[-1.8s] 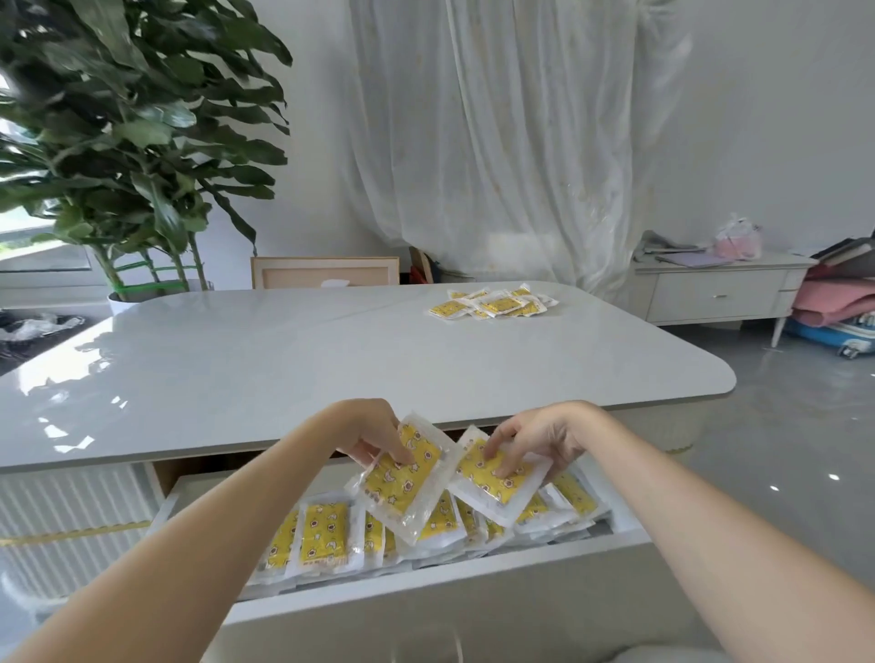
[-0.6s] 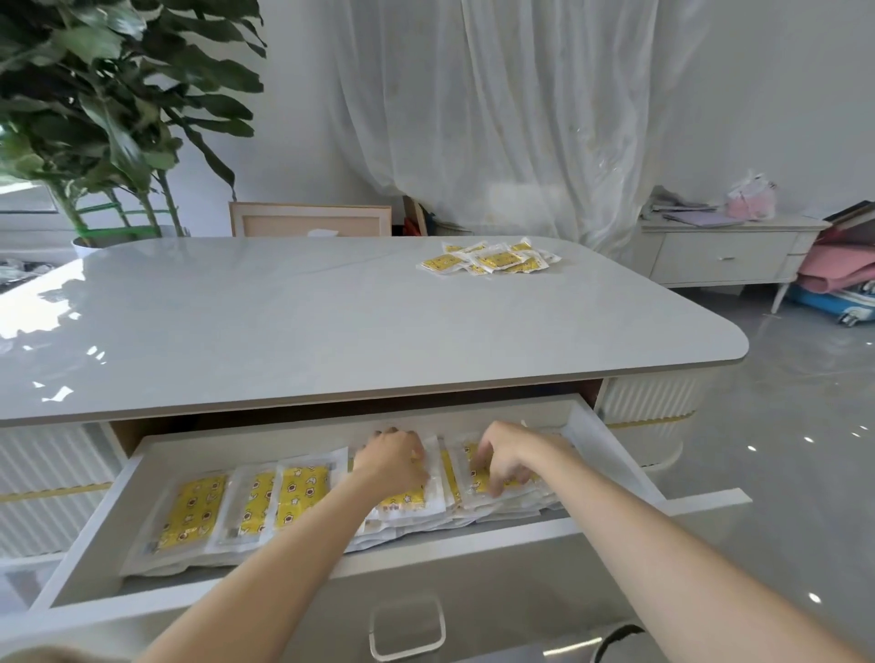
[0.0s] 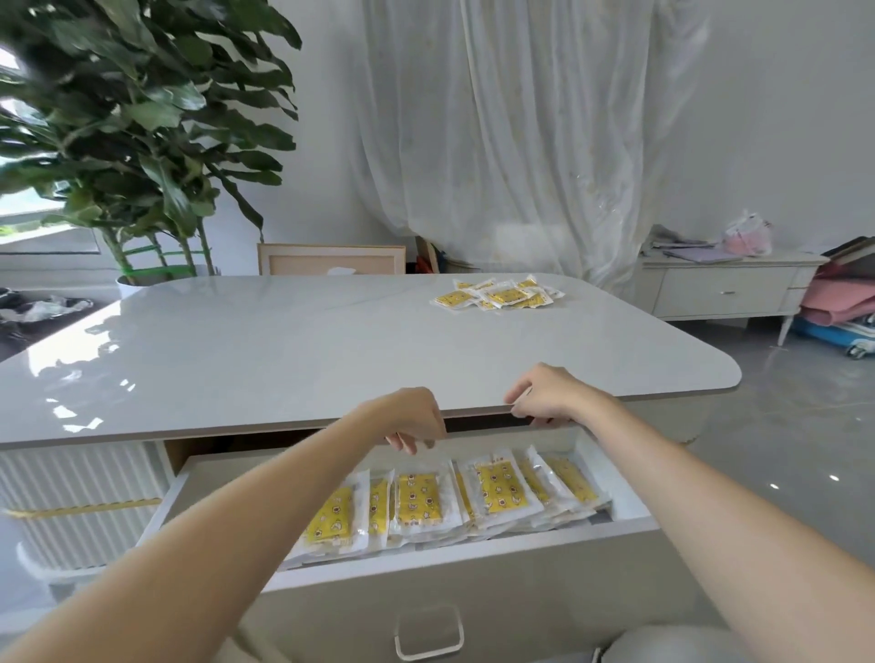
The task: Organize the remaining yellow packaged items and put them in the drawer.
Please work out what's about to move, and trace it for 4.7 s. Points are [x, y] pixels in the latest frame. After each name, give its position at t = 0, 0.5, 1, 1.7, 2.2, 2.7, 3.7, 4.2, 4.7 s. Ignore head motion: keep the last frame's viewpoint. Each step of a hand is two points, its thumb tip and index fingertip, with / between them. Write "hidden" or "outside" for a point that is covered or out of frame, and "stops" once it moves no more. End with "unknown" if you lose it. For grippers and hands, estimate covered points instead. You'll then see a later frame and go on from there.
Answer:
yellow patterned packet: hidden hidden hidden hidden [490, 297] [490, 297] [491, 296] [465, 291] [412, 348]
yellow patterned packet: hidden hidden hidden hidden hidden [518, 284] [519, 293] [524, 308] [514, 338]
yellow patterned packet: [507, 297] [507, 297] [507, 297] [507, 298] [494, 305] [465, 324] [448, 337] stops
yellow patterned packet: [454, 298] [454, 298] [454, 298] [454, 298] [432, 301] [394, 319] [371, 332] stops
yellow patterned packet: hidden hidden hidden [521, 300] [509, 311] [485, 330] stops
yellow patterned packet: hidden hidden [469, 272] [469, 275] [463, 282] [436, 299] [415, 313] stops
left hand: [436, 426]/[441, 431] [450, 352]/[452, 333] [479, 312]/[474, 286] [501, 286]/[493, 279] [487, 291]/[481, 288] [454, 308]/[452, 307] [486, 298]/[488, 297] [458, 287]/[460, 279] [411, 339]/[417, 330]
right hand: [520, 407]/[504, 400] [537, 343]/[537, 328] [506, 305]/[517, 287] [513, 283]/[523, 276] [499, 290]/[505, 283] [472, 306]/[476, 299] [526, 302]/[529, 303] [531, 323]/[533, 325] [520, 357]/[504, 364]

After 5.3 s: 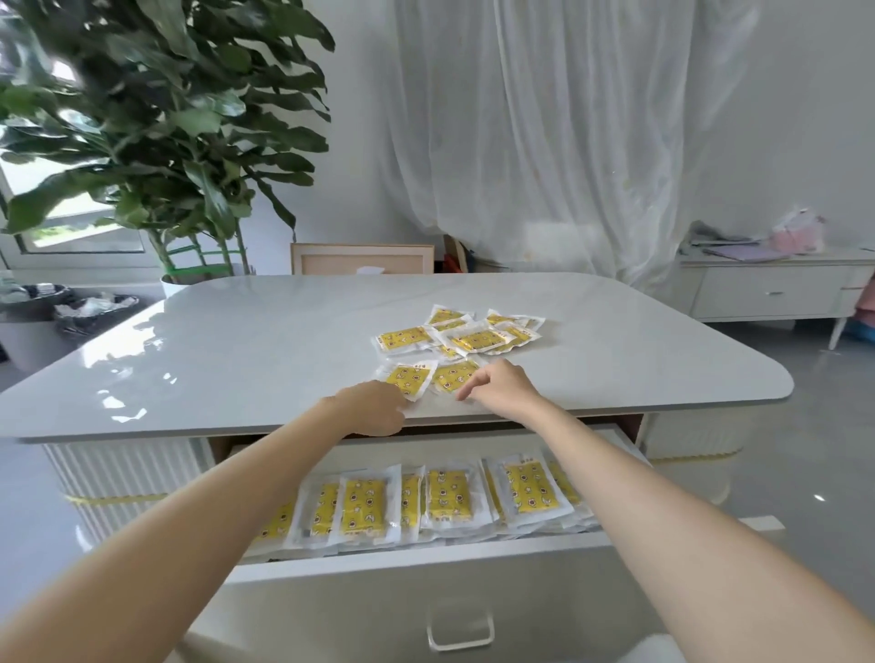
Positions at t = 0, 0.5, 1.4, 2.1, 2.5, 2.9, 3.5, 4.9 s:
yellow patterned packet: [406, 379] [407, 381] [386, 362] [409, 368] [391, 353] [362, 355] [360, 339] [401, 413]
yellow patterned packet: [455, 375] [455, 375] [438, 384] [442, 335] [406, 366] [372, 363] [368, 347] [412, 426]
yellow patterned packet: [477, 340] [477, 340] [477, 340] [469, 340] [465, 340] [475, 341] [418, 385] [499, 475]
left hand: [392, 411]/[400, 406] [411, 382]/[384, 362] [383, 357]/[375, 361] [410, 347]/[405, 356] [391, 332]/[382, 339] [358, 339]/[347, 350] [355, 326]/[350, 339] [406, 393]/[402, 410]
right hand: [478, 391]/[455, 399] [443, 381]/[478, 360] [448, 397]/[479, 368] [453, 337]/[450, 338] [479, 324]/[464, 318] [465, 352]/[458, 344] [445, 381]/[438, 386] [500, 469]/[491, 457]

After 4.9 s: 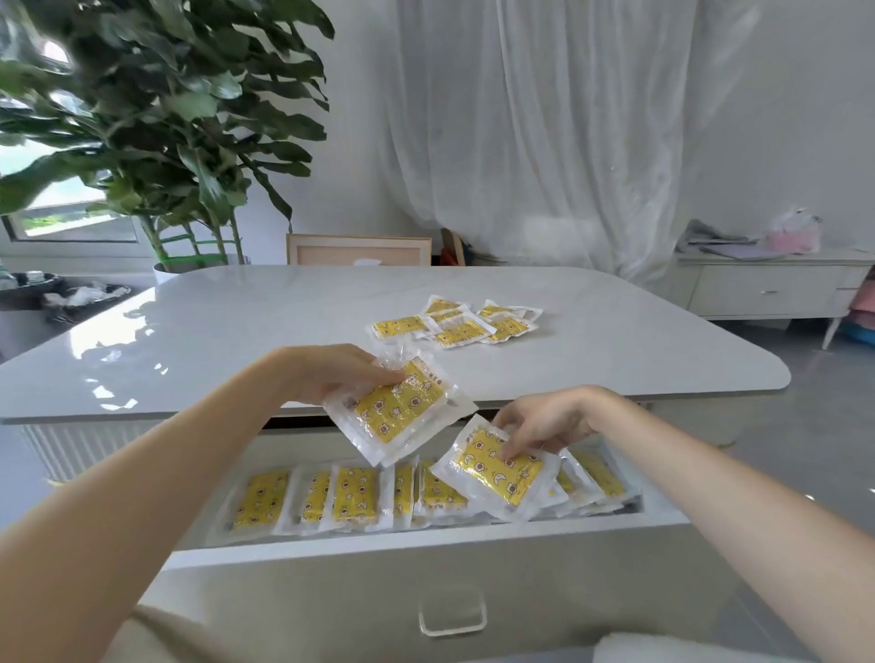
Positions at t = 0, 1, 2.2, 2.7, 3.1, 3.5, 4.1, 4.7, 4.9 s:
yellow patterned packet: [399, 402] [465, 490] [479, 471] [456, 472] [474, 474] [482, 479] stops
yellow patterned packet: [410, 413] [476, 500] [511, 491] [566, 468] [557, 471] stops
yellow patterned packet: [498, 465] [586, 469] hidden hidden hidden [598, 455] hidden hidden hidden
left hand: [405, 378]/[401, 396] [470, 463]/[458, 469] [473, 460]/[468, 467] [450, 462]/[450, 465] [473, 484]/[443, 449] [497, 515]/[491, 464] [500, 504]/[496, 468] [421, 381]/[423, 370] [411, 369]/[406, 341]
right hand: [500, 458]/[490, 446] [606, 457]/[600, 424] [510, 474]/[514, 465] [590, 461]/[598, 445] [561, 469]/[566, 425] [554, 506]/[531, 452] [557, 482]/[531, 456] [499, 369]/[480, 363] [471, 379]/[456, 354]

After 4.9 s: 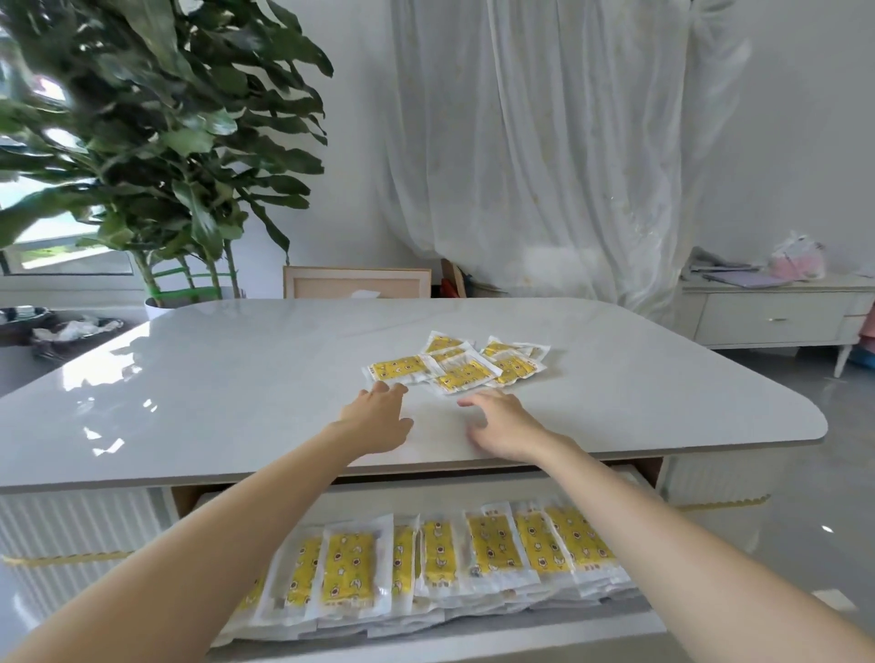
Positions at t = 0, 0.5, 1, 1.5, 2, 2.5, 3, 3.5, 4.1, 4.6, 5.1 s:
yellow patterned packet: [398, 368] [398, 363] [398, 392] [416, 403] [396, 416] [351, 434] [341, 447] [345, 431] [320, 408] [322, 410] [333, 423]
yellow patterned packet: [462, 375] [462, 367] [447, 398] [453, 409] [453, 409] [453, 409] [453, 409] [453, 409] [424, 420] [425, 421] [426, 440]
yellow patterned packet: [511, 368] [511, 368] [511, 368] [506, 366] [504, 377] [501, 398] [510, 408] [514, 392] [443, 404] [441, 400] [437, 400]
left hand: [408, 416]/[403, 385] [410, 387]/[397, 367] [380, 391]/[373, 400] [450, 411]/[430, 381] [430, 406]/[411, 380] [397, 421]/[379, 385] [377, 440]/[346, 395] [364, 423]/[339, 381] [336, 393]/[305, 372] [336, 395]/[309, 374] [343, 409]/[334, 396]
right hand: [473, 427]/[456, 398] [427, 388]/[443, 365] [440, 390]/[444, 411] [501, 387]/[497, 365] [498, 386]/[492, 383] [497, 386]/[499, 377] [503, 410]/[503, 395] [526, 387]/[539, 351] [445, 389]/[492, 350] [414, 418]/[475, 346] [426, 416]/[453, 365]

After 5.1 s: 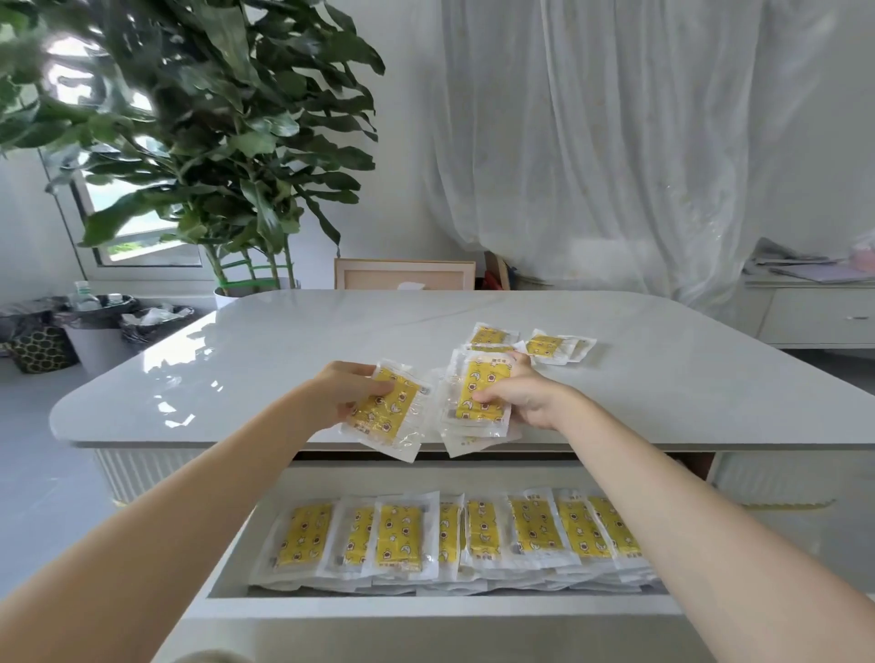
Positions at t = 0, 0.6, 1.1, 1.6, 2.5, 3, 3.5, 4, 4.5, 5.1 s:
yellow patterned packet: [386, 406] [297, 517] [296, 530] [297, 541] [287, 538] [309, 536] [305, 539] [304, 539] [292, 545] [292, 545]
yellow patterned packet: [472, 427] [395, 542] [402, 547] [366, 539] [332, 529] [353, 532] [351, 547] [345, 549] hidden hidden
yellow patterned packet: [483, 390] [423, 495] [430, 511] [398, 507] [375, 500] [380, 503] [371, 530] [362, 531] stops
left hand: [395, 393]/[386, 381] [302, 500]/[314, 503] [280, 505]/[283, 486] [287, 508]/[297, 471] [282, 580]/[297, 485] [299, 593]/[314, 494] [297, 596]/[315, 494] [314, 596]/[317, 499] [327, 531]/[326, 487] [443, 394]/[440, 367]
right hand: [473, 403]/[498, 356] [414, 514]/[415, 509] [421, 529]/[428, 511] [378, 519]/[404, 497] [356, 515]/[371, 501] [372, 509]/[383, 499] [361, 527]/[393, 474] [351, 595]/[352, 526] [369, 507]/[360, 497] [519, 394]/[525, 370]

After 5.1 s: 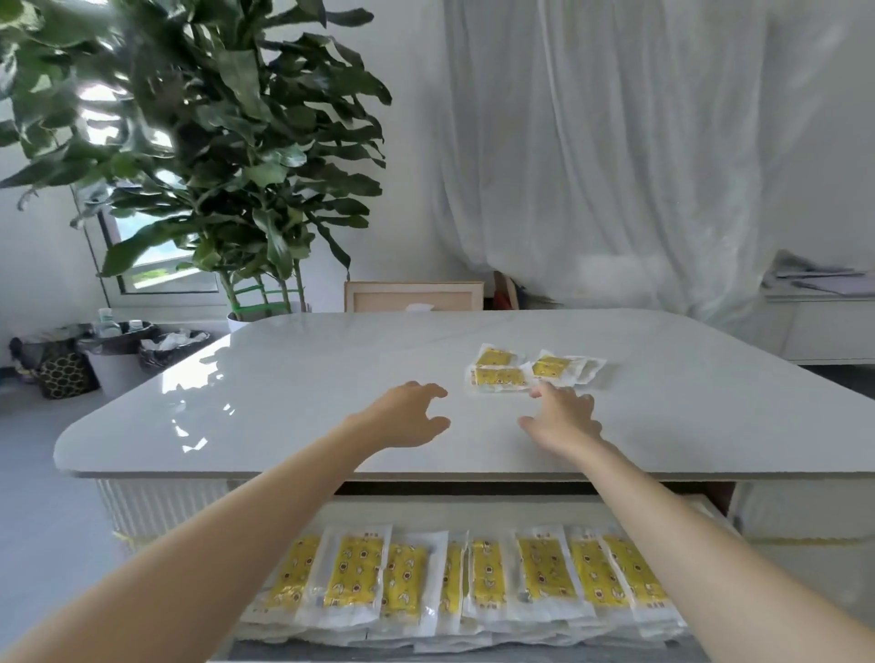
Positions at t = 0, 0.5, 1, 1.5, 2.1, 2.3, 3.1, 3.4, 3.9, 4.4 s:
yellow patterned packet: [499, 376] [499, 376] [511, 383] [497, 424] [481, 433] [474, 431] [438, 430] [432, 435] [404, 413] [404, 408]
yellow patterned packet: [495, 357] [495, 357] [499, 360] [482, 391] [450, 394] [449, 395] [454, 399] stops
yellow patterned packet: [551, 366] [551, 366] [552, 367] [542, 400] [526, 415] [526, 415] [528, 434] [522, 431] [515, 432] [515, 433]
yellow patterned packet: [589, 369] [589, 369] [589, 369] [589, 369] [575, 369] [573, 371] [520, 408] [521, 408] [506, 409] [507, 410]
left hand: [447, 417]/[446, 389] [506, 372]/[498, 345] [513, 375]/[510, 365] [500, 413]/[495, 395] [492, 405]/[479, 389] [486, 418]/[472, 397] [463, 420]/[426, 399] [449, 411]/[429, 402] [410, 384]/[390, 390] [408, 381]/[397, 396]
right hand: [526, 416]/[533, 392] [545, 372]/[553, 356] [539, 379]/[548, 366] [528, 415]/[533, 398] [557, 386]/[562, 387] [567, 388]/[571, 384] [543, 404]/[553, 430] [533, 395]/[563, 394] [499, 424]/[525, 386] [489, 412]/[543, 395]

